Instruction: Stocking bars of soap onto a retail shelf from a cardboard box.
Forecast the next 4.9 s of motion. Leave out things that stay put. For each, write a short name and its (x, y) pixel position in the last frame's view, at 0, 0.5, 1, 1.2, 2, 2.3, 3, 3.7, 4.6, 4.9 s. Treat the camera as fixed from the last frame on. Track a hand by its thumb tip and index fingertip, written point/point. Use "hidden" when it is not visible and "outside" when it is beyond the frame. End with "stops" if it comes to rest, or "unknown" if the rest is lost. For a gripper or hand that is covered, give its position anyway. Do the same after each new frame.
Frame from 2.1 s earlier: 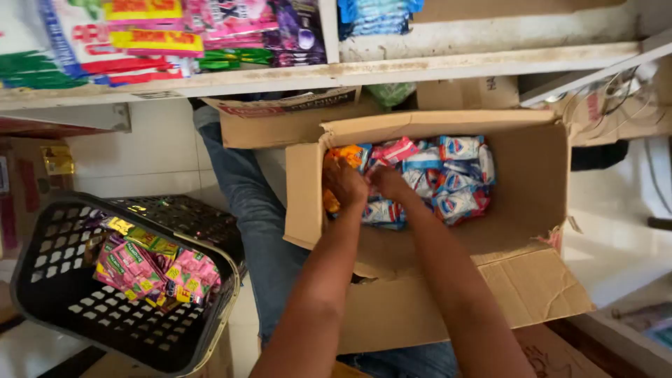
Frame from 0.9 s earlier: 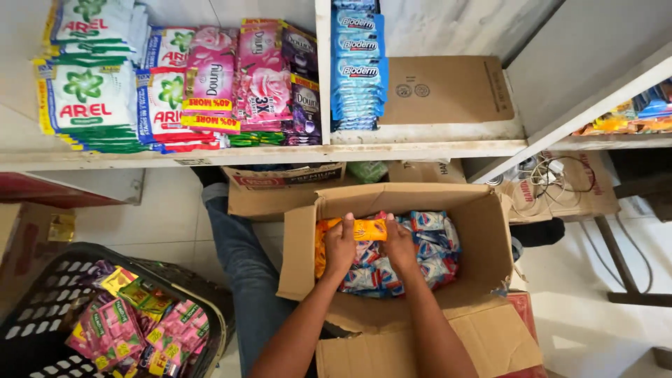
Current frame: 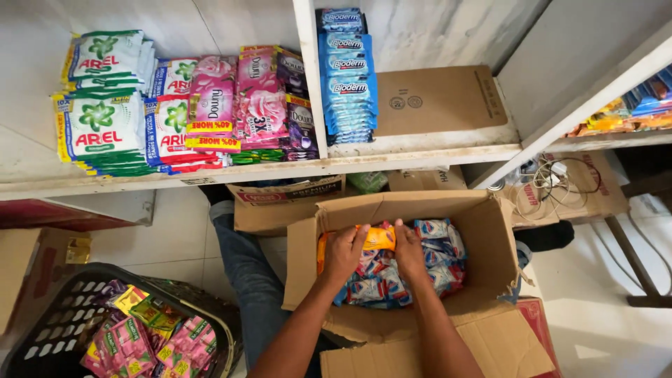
orange soap bar: (378, 238) (385, 225) (365, 178) (359, 152) (356, 145) (352, 146) (371, 149) stops
left hand: (366, 226)/(363, 232) (361, 207)/(368, 223) (343, 182)/(347, 193) (340, 160)/(344, 167) (355, 170)/(350, 149) (355, 169)/(348, 149) (357, 123)/(353, 97) (360, 137)/(354, 109) (362, 136)/(351, 114) (363, 136)/(352, 118)
right hand: (400, 222)/(386, 232) (412, 210)/(403, 222) (389, 175)/(391, 174) (387, 151)/(387, 144) (380, 142)/(381, 139) (372, 144)/(376, 137) (364, 116)/(380, 84) (361, 107)/(360, 80) (358, 101)/(360, 80) (358, 100)/(360, 82)

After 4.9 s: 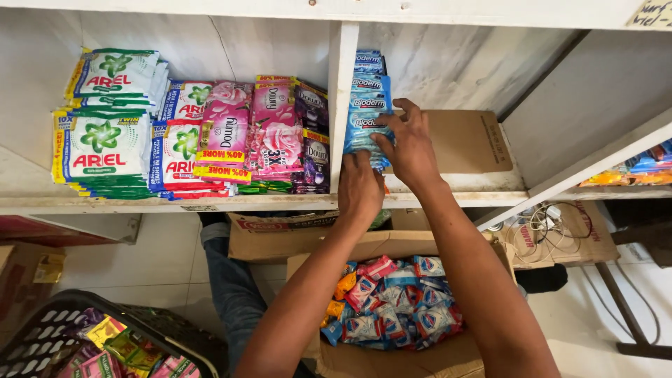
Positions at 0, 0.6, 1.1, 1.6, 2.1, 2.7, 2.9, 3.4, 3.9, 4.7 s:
orange soap bar: (384, 187) (376, 183) (363, 182) (360, 183) (360, 181) (362, 179) (362, 178) (363, 181) (364, 182) (356, 183)
left hand: (375, 173)/(366, 154) (369, 188)/(368, 171) (379, 207)/(371, 184) (376, 208)/(371, 182) (370, 207)/(367, 184) (365, 200)/(369, 183) (365, 199)/(367, 182) (365, 205)/(363, 185) (367, 207)/(365, 183) (366, 226)/(362, 208)
right hand: (374, 139)/(378, 122) (374, 143)/(381, 120) (373, 146)/(378, 123) (377, 179)/(388, 179) (382, 182)/(386, 178) (377, 184)/(385, 182) (376, 185)/(385, 180) (383, 186)/(384, 181) (387, 180)/(393, 175) (360, 153)/(359, 143)

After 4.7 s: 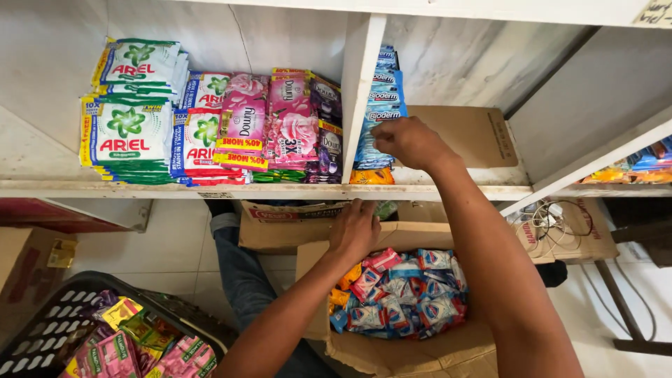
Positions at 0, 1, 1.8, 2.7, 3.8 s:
left hand: (378, 219)/(374, 202) (376, 226)/(372, 213) (374, 273)/(371, 266) (357, 270)/(355, 272) (362, 260)/(366, 269)
right hand: (376, 146)/(375, 136) (387, 154)/(391, 153) (374, 253)/(374, 251) (364, 283)/(365, 279) (393, 262)/(391, 267)

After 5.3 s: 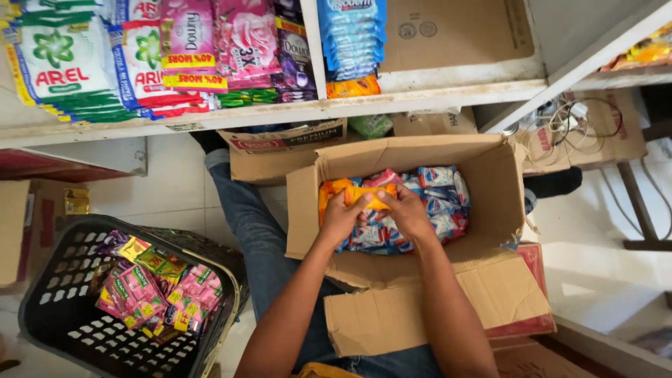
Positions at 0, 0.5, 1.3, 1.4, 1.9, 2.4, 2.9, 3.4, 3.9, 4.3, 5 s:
orange soap bar: (370, 196) (368, 171) (349, 88) (347, 87) (344, 86) (343, 86) (344, 88) (341, 95) stops
left hand: (367, 195)/(366, 198) (354, 172)/(355, 171) (336, 117)/(337, 111) (335, 117)/(337, 109) (332, 114)/(331, 105) (341, 114)/(339, 103) (344, 114)/(337, 100) (366, 201)/(364, 201) (378, 225)/(373, 230) (356, 194)/(354, 200) (338, 179)/(333, 179)
right hand: (380, 191)/(378, 191) (395, 163)/(391, 159) (382, 84)/(383, 86) (381, 84)/(382, 89) (376, 83)/(385, 82) (378, 84)/(386, 80) (378, 84)/(387, 80) (362, 206)/(361, 199) (371, 231)/(371, 222) (372, 207)/(370, 204) (354, 182)/(353, 182)

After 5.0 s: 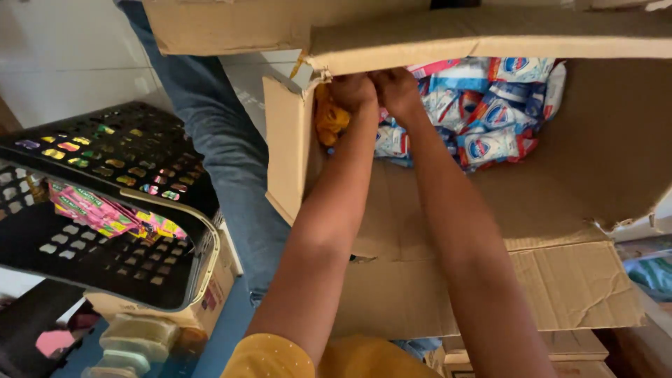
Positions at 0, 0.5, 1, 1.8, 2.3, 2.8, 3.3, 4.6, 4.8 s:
orange soap bar: hidden (452, 138) (461, 254) (449, 252) (437, 268) hidden hidden hidden hidden
left hand: (352, 59)/(343, 57) (432, 105)/(421, 113) (413, 167)/(410, 161) (422, 159)/(420, 168) (400, 148)/(405, 144) outside outside outside (405, 25)/(410, 24)
right hand: (377, 75)/(375, 72) (460, 88)/(450, 97) (475, 118)/(459, 145) (489, 118)/(466, 136) (450, 154)/(435, 134) outside outside outside (507, 15)/(464, 36)

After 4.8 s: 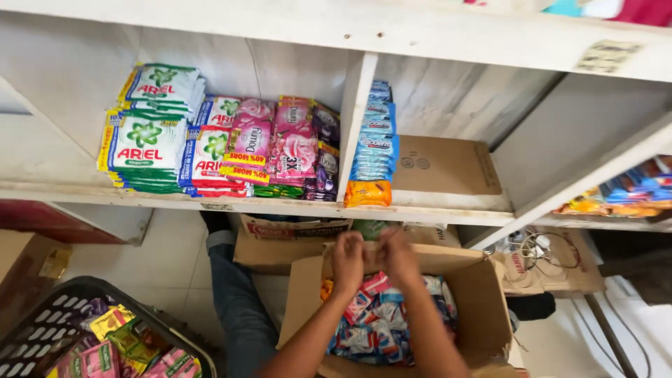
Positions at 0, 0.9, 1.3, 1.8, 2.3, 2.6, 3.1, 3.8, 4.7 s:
orange soap bar: hidden hidden hidden (349, 288) (361, 283) (364, 284) (360, 285) (365, 286) (365, 282)
left hand: (359, 238)/(361, 239) (331, 263)/(332, 257) (328, 275)/(321, 275) (345, 285)/(342, 286) (347, 277)/(350, 287) (351, 275)/(351, 277) (338, 274)/(342, 279) (365, 283)/(364, 284) (348, 272)/(347, 284)
right hand: (390, 236)/(380, 242) (346, 305)/(346, 301) (333, 289)/(332, 281) (364, 294)/(363, 283) (374, 277)/(370, 281) (378, 273)/(376, 283) (381, 272)/(378, 283) (382, 275)/(378, 281) (381, 271)/(372, 281)

